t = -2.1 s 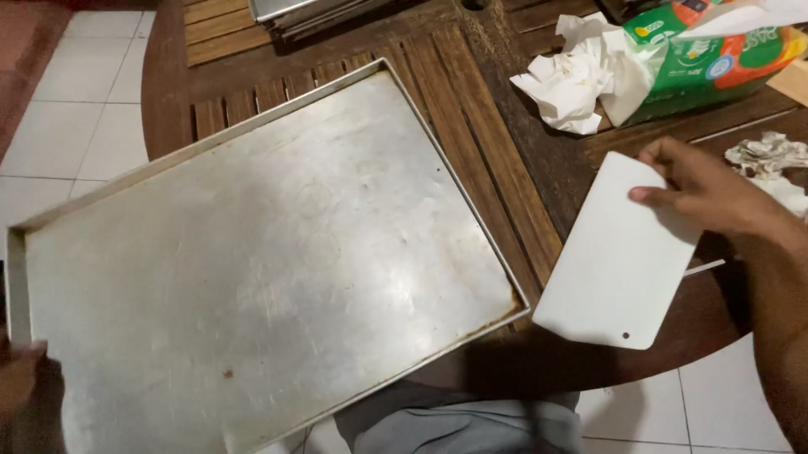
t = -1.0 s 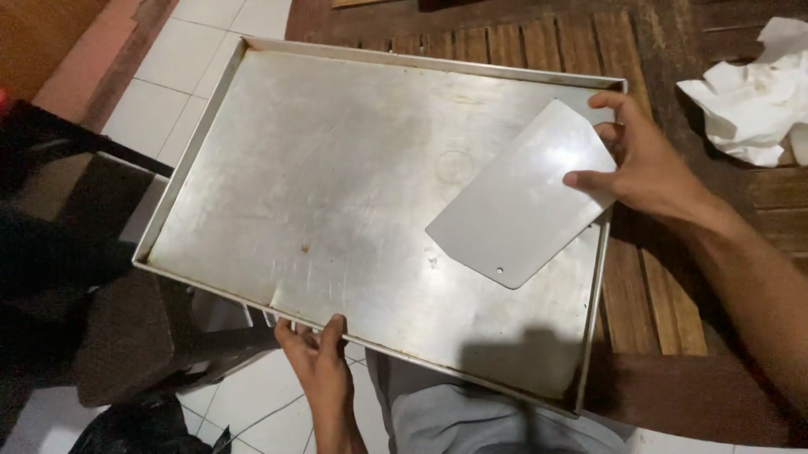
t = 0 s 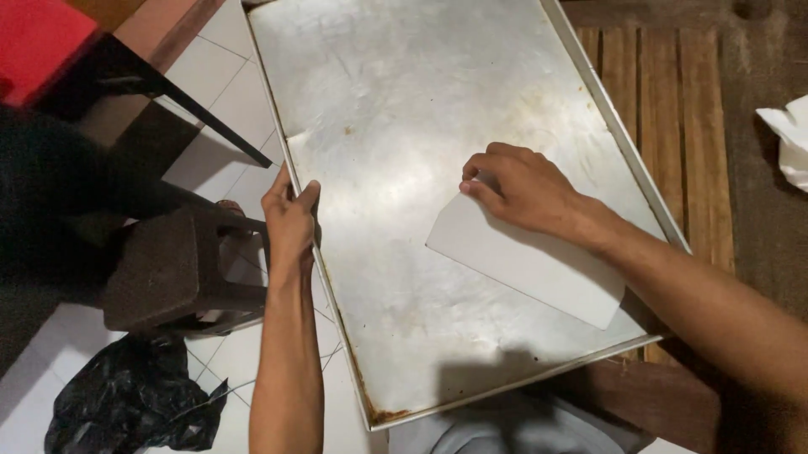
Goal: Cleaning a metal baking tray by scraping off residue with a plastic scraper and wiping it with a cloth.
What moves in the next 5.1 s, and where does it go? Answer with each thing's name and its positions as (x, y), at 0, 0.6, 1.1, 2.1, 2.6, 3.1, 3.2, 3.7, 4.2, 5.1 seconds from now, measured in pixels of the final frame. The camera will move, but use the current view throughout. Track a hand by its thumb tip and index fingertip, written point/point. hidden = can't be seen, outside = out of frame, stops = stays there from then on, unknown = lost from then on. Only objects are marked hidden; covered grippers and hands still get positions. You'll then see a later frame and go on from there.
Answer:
metal baking tray: (442, 170) (552, 119) (618, 105) (626, 122) (624, 124) (618, 125) (618, 123) (620, 128) (615, 126) (626, 121)
white plastic scraper: (528, 259) (582, 251) (604, 238) (524, 278) (535, 275) (542, 270) (534, 270) (549, 226) (553, 215) (560, 273)
left hand: (317, 182)/(292, 153) (408, 100)/(395, 73) (443, 168)/(433, 136) (446, 299)/(424, 255) (447, 300)/(428, 252) (447, 300)/(432, 251) (446, 301)/(430, 252) (449, 299)/(446, 311) (450, 304)/(449, 299) (456, 291)/(436, 243)
right hand: (473, 185)/(471, 184) (530, 173)/(545, 158) (556, 153)/(583, 143) (429, 248)/(456, 225) (435, 235)/(464, 214) (430, 249)/(456, 218) (424, 266)/(445, 234) (414, 266)/(440, 263) (415, 276)/(441, 253) (495, 252)/(504, 187)

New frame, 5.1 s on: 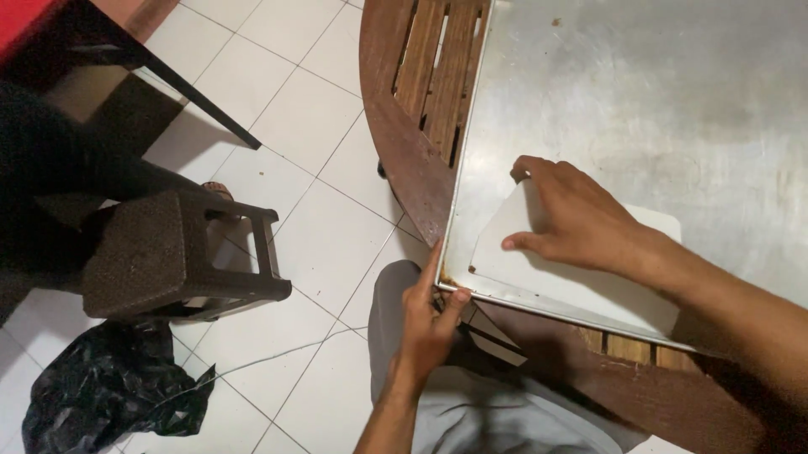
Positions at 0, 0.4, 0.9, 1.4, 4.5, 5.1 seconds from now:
metal baking tray: (656, 113) (649, 111) (657, 109) (658, 109) (686, 84) (656, 88)
white plastic scraper: (574, 271) (573, 259) (559, 259) (557, 261) (537, 251) (537, 267)
left hand: (466, 287)/(443, 236) (467, 288)/(443, 240) (466, 288)/(443, 240) (464, 288)/(443, 241) outside/(373, 360) (432, 258)/(443, 243)
right hand: (507, 247)/(518, 178) (500, 216)/(521, 159) (471, 248)/(484, 197) (470, 245)/(487, 201) (578, 259)/(585, 217) (498, 259)/(525, 194)

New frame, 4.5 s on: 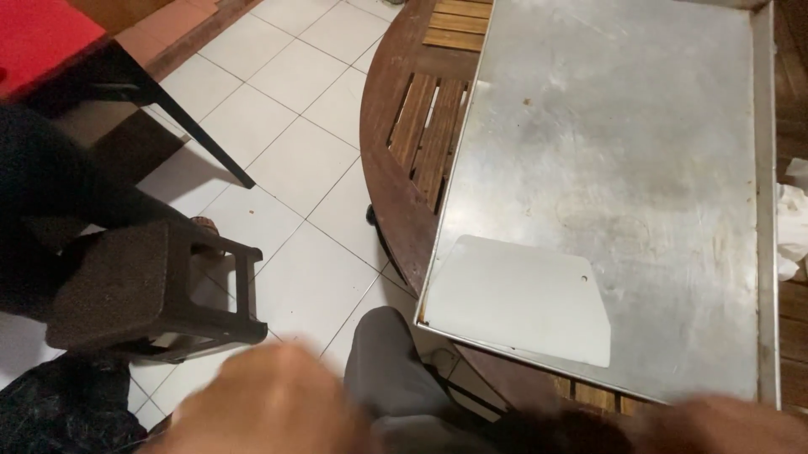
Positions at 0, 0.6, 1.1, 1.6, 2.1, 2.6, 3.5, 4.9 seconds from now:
metal baking tray: (619, 164) (615, 164) (609, 167) (609, 171) (608, 174) (616, 178) (615, 180) (608, 137)
white plastic scraper: (518, 300) (518, 316) (514, 299) (531, 303) (521, 302) (524, 304) (549, 302) (520, 271)
left hand: outside/(374, 373) (421, 301)/(431, 288) (424, 320)/(431, 290) (429, 320)/(437, 303) (430, 319)/(434, 292) (427, 315)/(428, 286) (450, 201)/(449, 195) (433, 176)/(436, 168)
right hand: (555, 309)/(561, 270) (482, 306)/(507, 247) (484, 286)/(477, 235) (481, 272)/(487, 218) (488, 318)/(484, 242) (490, 312)/(485, 241) (507, 279)/(519, 216) (471, 272)/(464, 220)

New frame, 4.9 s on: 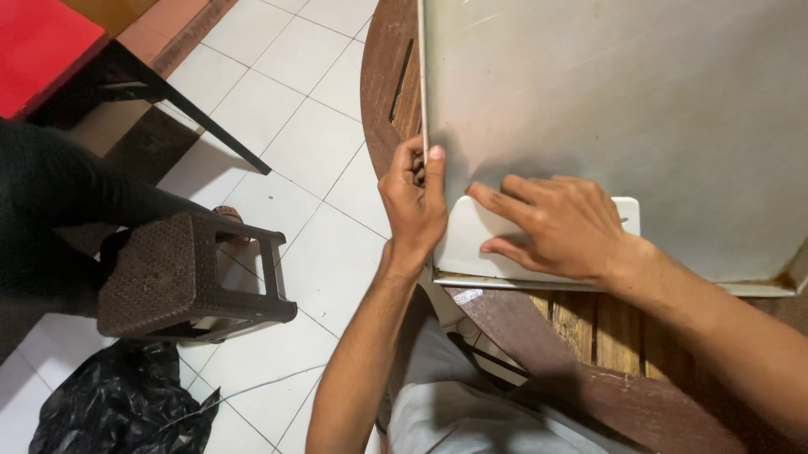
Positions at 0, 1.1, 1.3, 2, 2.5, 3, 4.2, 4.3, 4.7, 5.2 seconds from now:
white plastic scraper: (533, 242) (546, 258) (546, 259) (549, 262) (557, 251) (554, 237) (556, 256) (555, 268) (547, 257) (561, 252)
right hand: (482, 246)/(471, 194) (484, 260)/(472, 221) (479, 263)/(477, 228) (480, 260)/(496, 233) (499, 256)/(502, 226) (498, 234)/(480, 206) (497, 241)/(483, 224) (503, 250)/(479, 241) (484, 253)/(482, 233) (510, 258)/(493, 229)

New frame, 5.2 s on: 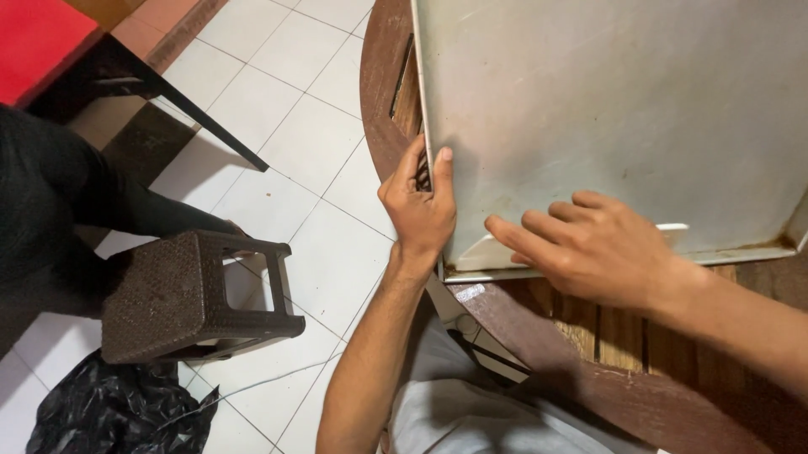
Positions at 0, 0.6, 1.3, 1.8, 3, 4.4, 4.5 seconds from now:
metal baking tray: (621, 82) (615, 82) (631, 81) (635, 83) (631, 87) (643, 78) (646, 76)
white plastic scraper: (566, 246) (575, 242) (590, 242) (599, 243) (576, 252) (624, 239) (640, 232)
left hand: (444, 151)/(432, 133) (444, 155)/(430, 137) (441, 159)/(431, 143) (446, 160)/(437, 145) stops
right hand: (514, 252)/(497, 223) (524, 256)/(511, 218) (547, 252)/(520, 219) (549, 251)/(537, 221) (547, 274)/(519, 242) (580, 246)/(582, 230) (580, 241)/(590, 218)

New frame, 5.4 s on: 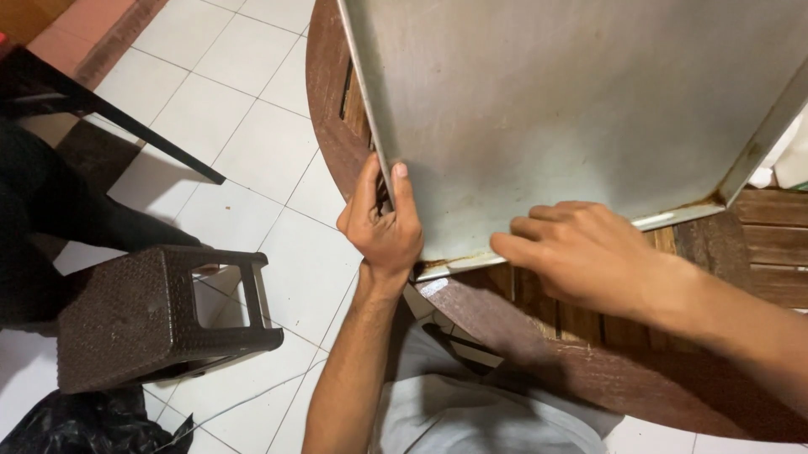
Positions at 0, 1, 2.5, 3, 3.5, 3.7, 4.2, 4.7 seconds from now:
metal baking tray: (562, 73) (565, 75) (575, 66) (542, 62) (540, 72) (530, 69) (472, 42) (468, 52)
white plastic scraper: (562, 242) (559, 235) (556, 242) (546, 242) (630, 234) (659, 285) (679, 301) (679, 301)
left hand: (395, 169)/(382, 152) (398, 176)/(387, 164) (395, 143)/(385, 128) (388, 150)/(373, 134) (388, 152)/(375, 140) (388, 155)/(381, 143) (384, 159)/(366, 143) (384, 164)/(376, 153)
right hand: (552, 260)/(518, 248) (550, 248)/(518, 243) (531, 252)/(518, 251) (535, 256)/(521, 254) (599, 242)/(586, 249) (680, 282)/(657, 245) outside outside

